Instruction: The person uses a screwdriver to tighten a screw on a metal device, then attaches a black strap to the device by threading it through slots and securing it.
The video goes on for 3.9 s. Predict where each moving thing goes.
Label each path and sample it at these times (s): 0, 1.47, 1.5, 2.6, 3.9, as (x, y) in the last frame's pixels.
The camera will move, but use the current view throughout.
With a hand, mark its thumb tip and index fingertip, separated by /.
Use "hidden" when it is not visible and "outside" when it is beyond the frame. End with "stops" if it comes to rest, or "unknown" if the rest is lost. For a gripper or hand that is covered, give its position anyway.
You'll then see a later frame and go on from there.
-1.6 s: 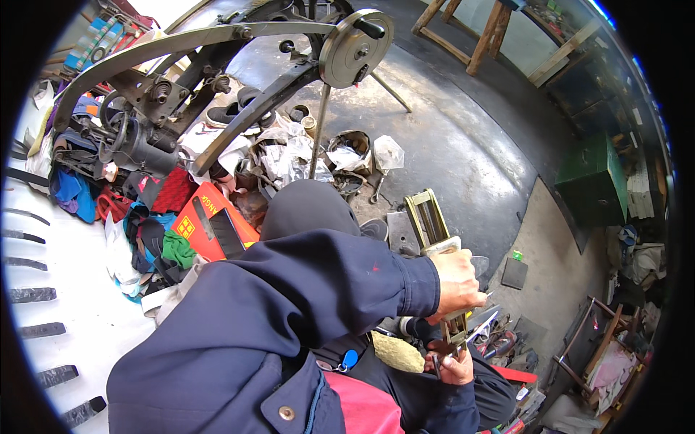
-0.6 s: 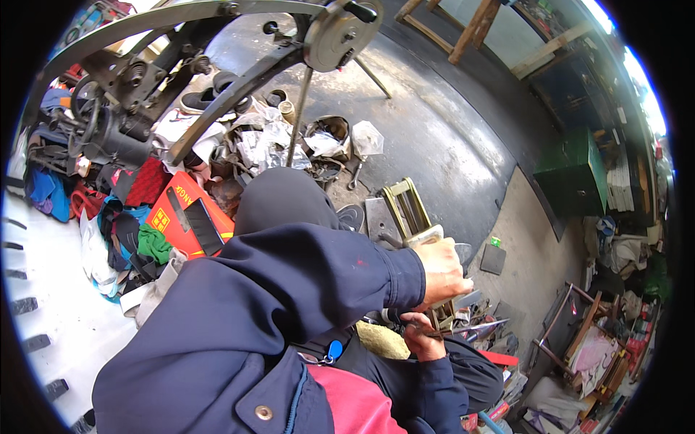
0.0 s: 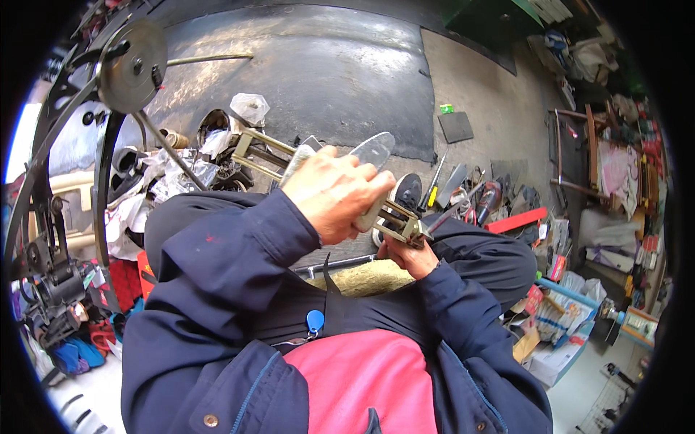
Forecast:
brass-colored metal scissor jack: (326, 187) (332, 183) (334, 184) (350, 171) (364, 148)
thin metal rod tool with T-shaped end: (443, 219) (441, 215) (442, 215) (427, 179) (424, 207)
left hand: (356, 222)/(379, 183) (362, 214)/(365, 183) (361, 211)/(366, 183) (376, 232)/(380, 206) (361, 174)/(350, 156)
right hand: (385, 234)/(380, 245) (416, 241)/(419, 200) (418, 237)/(418, 201) (425, 192)/(409, 187) (416, 195)/(398, 204)

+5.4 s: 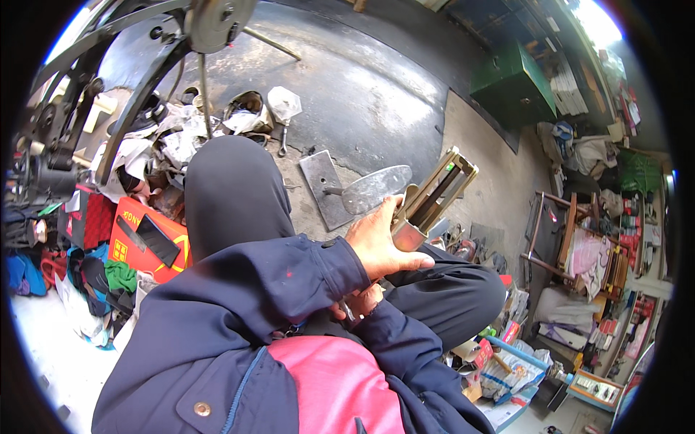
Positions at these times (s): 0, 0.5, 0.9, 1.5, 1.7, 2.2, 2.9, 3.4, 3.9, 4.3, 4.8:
brass-colored metal scissor jack: (407, 228) (420, 240) (415, 242) (410, 241) (409, 241) (409, 240) (416, 227) (384, 201) (363, 201) (372, 193) (385, 191)
thin metal rod tool with T-shaped end: (347, 311) (365, 294) (363, 289) (359, 287) (357, 288) (354, 287) (344, 289) (403, 270) (412, 307) (410, 304) (422, 294)
left hand: (425, 262)/(400, 197) (441, 263)/(428, 233) (435, 261)/(425, 241) (431, 259)/(425, 239) (430, 260)/(424, 239) (430, 260)/(424, 241) (436, 252)/(441, 223) (400, 217)/(427, 186) (335, 189)/(398, 196) (352, 180)/(381, 183) (389, 184)/(387, 187)
right hand: (355, 270)/(332, 277) (361, 272)/(328, 274) (357, 271)/(327, 272) (351, 273)/(327, 275) (349, 274)/(323, 275) (347, 274)/(320, 275) (365, 263)/(347, 262) (398, 269)/(390, 259) (388, 299)/(369, 255) (386, 284)/(379, 248) (399, 273)/(390, 247)

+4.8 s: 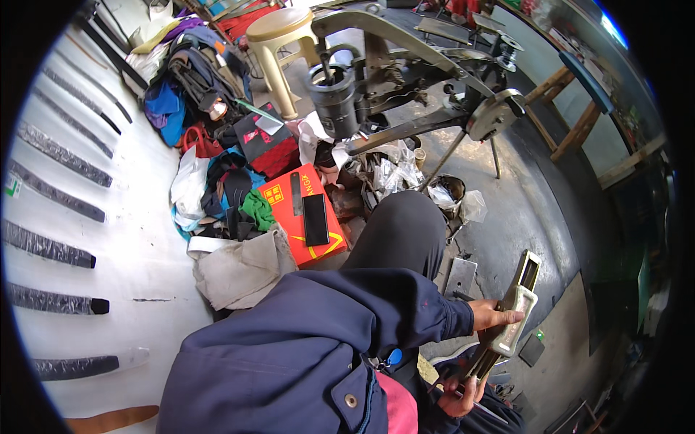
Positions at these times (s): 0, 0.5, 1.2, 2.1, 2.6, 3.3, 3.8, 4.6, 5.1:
brass-colored metal scissor jack: (510, 319) (515, 320) (515, 320) (517, 317) (519, 309) (518, 304) (520, 299) (527, 302) (550, 285)
thin metal rod tool with T-shaped end: (476, 405) (459, 395) (463, 394) (474, 393) (474, 386) (455, 367) (464, 370) hidden hidden
left hand: (522, 315)/(508, 318) (519, 334)/(500, 334) (518, 335)/(493, 329) (514, 333)/(491, 324) (509, 326)/(486, 322) (474, 305)/(470, 308) (476, 292)/(468, 305) (207, 69)/(203, 63) (198, 57)/(196, 49)
right hand: (476, 380)/(481, 360) (487, 383)/(488, 364) (487, 381)/(481, 371) (486, 372)/(483, 356) (486, 362)/(486, 344) (478, 352)/(471, 338) (485, 348)/(481, 335) (498, 359)/(486, 356) (491, 367)/(481, 365)

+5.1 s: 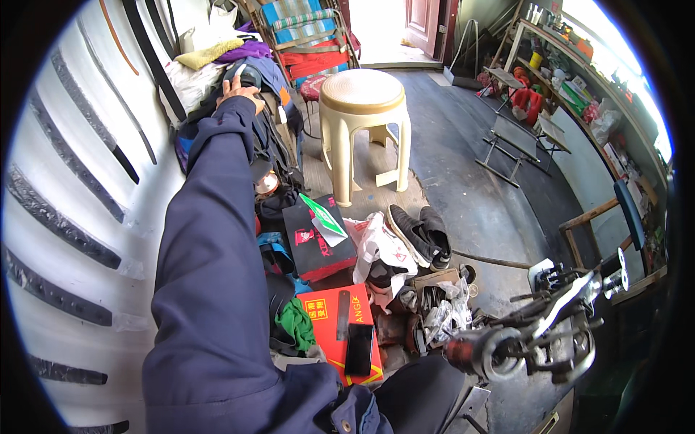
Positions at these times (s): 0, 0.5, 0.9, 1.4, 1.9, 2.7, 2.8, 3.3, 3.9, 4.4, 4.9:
brass-colored metal scissor jack: (548, 425) (551, 412) (549, 421) outside outside outside outside outside outside stops
black webbing strap: (241, 76) (235, 83) (238, 78) (209, 135) (288, 348) hidden hidden hidden outside hidden hidden
left hand: (258, 105)/(257, 91) (245, 96)/(243, 77) (254, 92)/(234, 70) (174, 121)/(168, 106) (229, 284)/(215, 253) unknown

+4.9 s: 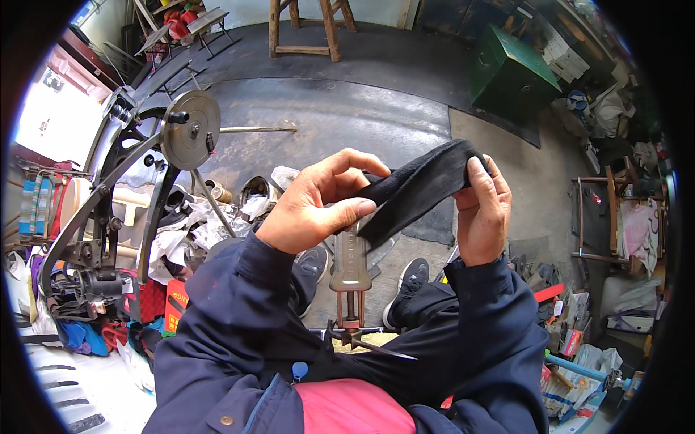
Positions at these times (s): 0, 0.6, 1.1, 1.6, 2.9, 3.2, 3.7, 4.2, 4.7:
brass-colored metal scissor jack: (351, 258) (351, 258) (351, 258) (351, 258) (380, 210) (441, 226) (479, 241) (447, 224) (416, 222)
black webbing strap: (421, 184) (405, 164) (403, 157) (354, 162) (287, 202) (319, 198) (356, 198) (365, 196) (332, 177)
left hand: (376, 207)/(386, 173) (344, 162)/(346, 145) (340, 168)/(345, 155) (297, 139)/(298, 128) (259, 120)/(263, 110) (302, 162)/(316, 119) (343, 137)/(347, 147) (345, 134)/(350, 133) (355, 114)/(355, 115)
right hand: (472, 162)/(463, 160) (462, 157)/(455, 147) (468, 147)/(463, 136) (402, 177)/(414, 162) (408, 231)/(402, 212) (462, 244)/(445, 230) (483, 272)/(466, 242) (459, 253)/(445, 238) (435, 231)/(428, 237)

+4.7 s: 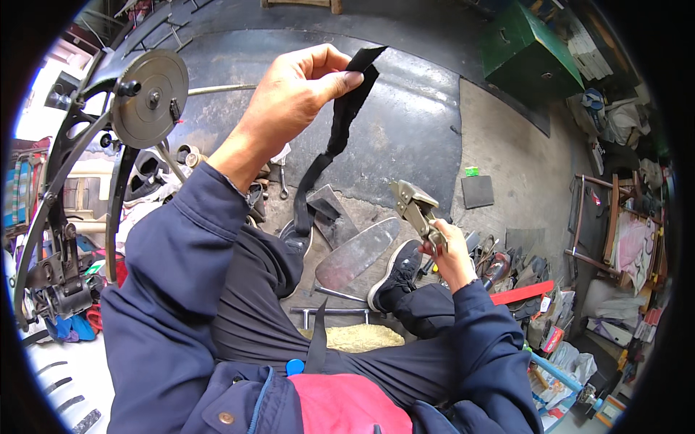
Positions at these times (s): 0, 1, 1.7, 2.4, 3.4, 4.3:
brass-colored metal scissor jack: (418, 210) (425, 193) (426, 190) (425, 187) (422, 186) (419, 187)
left hand: (361, 79)/(360, 81) (361, 194)/(360, 192) (391, 197)/(389, 195) (392, 195)/(390, 190) (390, 201)/(389, 193) (381, 203)/(386, 199)
right hand: (436, 220)/(427, 224) (475, 193)/(443, 195) (485, 194)/(457, 190) (482, 191)/(454, 189) (480, 191)/(450, 190) (475, 192)/(445, 191)

